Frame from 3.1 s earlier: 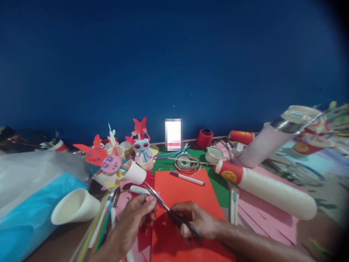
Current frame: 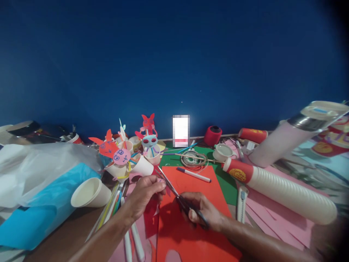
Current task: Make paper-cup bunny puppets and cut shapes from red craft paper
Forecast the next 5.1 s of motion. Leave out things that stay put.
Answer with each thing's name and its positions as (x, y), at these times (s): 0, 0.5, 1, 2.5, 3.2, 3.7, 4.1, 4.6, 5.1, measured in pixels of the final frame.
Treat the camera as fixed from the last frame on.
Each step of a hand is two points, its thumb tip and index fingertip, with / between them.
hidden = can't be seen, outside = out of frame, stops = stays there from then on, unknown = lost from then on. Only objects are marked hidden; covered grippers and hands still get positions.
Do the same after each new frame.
black-handled scissors: (180, 198) (180, 199) (180, 200) (191, 181) (181, 196) stops
small pink paper cutout: (162, 181) (162, 183) (162, 184) (180, 199) (165, 182) (168, 182) (169, 185) stops
left hand: (166, 184)/(163, 189) (166, 186)/(163, 190) (165, 188)/(163, 189) (179, 199)/(178, 202) (165, 183)/(165, 184) (170, 183)/(169, 184) stops
right hand: (192, 215)/(181, 213) (192, 215)/(184, 215) (191, 217)/(182, 214) (183, 197)/(186, 181) (184, 214)/(178, 201) (187, 218)/(177, 203) stops

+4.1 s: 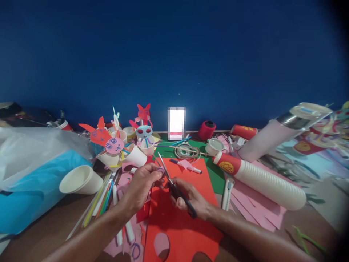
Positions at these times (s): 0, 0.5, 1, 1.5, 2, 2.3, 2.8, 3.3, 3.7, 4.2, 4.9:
left hand: (163, 174)/(161, 174) (164, 174)/(163, 175) (163, 174)/(163, 175) (159, 176)/(159, 178) (158, 177)/(158, 178) (158, 178)/(159, 179) (158, 180)/(160, 180) (159, 178)/(160, 178) (158, 180)/(161, 180) (162, 176)/(161, 180) (161, 176)/(161, 180)

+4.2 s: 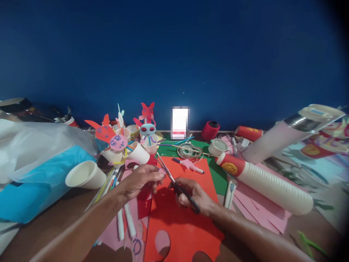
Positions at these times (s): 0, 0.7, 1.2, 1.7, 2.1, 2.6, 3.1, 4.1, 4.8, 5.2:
black-handled scissors: (175, 184) (174, 185) (174, 185) (175, 185) (179, 175) (184, 165) (185, 166) (180, 171) (174, 183) (175, 182)
small pink paper cutout: (162, 172) (162, 174) (163, 173) (161, 174) (159, 168) (171, 176) (176, 181) (172, 183) (162, 169) (165, 169)
left hand: (165, 174)/(164, 178) (164, 174)/(163, 178) (163, 174)/(163, 179) (162, 175)/(161, 180) (160, 167)/(163, 171) (170, 174)/(170, 182) (169, 176)/(172, 181) (173, 182)/(171, 186) (163, 170)/(161, 170) (166, 170)/(166, 170)
right hand: (180, 198)/(171, 190) (179, 200)/(171, 193) (180, 201)/(171, 194) (179, 200)/(172, 193) (183, 184)/(176, 183) (177, 182)/(180, 166) (179, 182)/(179, 169) (177, 185)/(176, 171) (178, 198)/(171, 191) (179, 195)/(172, 189)

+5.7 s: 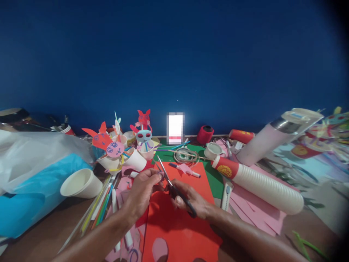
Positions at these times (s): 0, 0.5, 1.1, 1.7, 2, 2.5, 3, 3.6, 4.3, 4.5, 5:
left hand: (163, 176)/(163, 176) (162, 176)/(163, 176) (161, 176)/(162, 177) (164, 177)/(164, 179) (163, 179)/(163, 178) (162, 179)/(162, 178) (161, 179)/(160, 182) (160, 182)/(158, 186) (161, 180)/(160, 183) stops

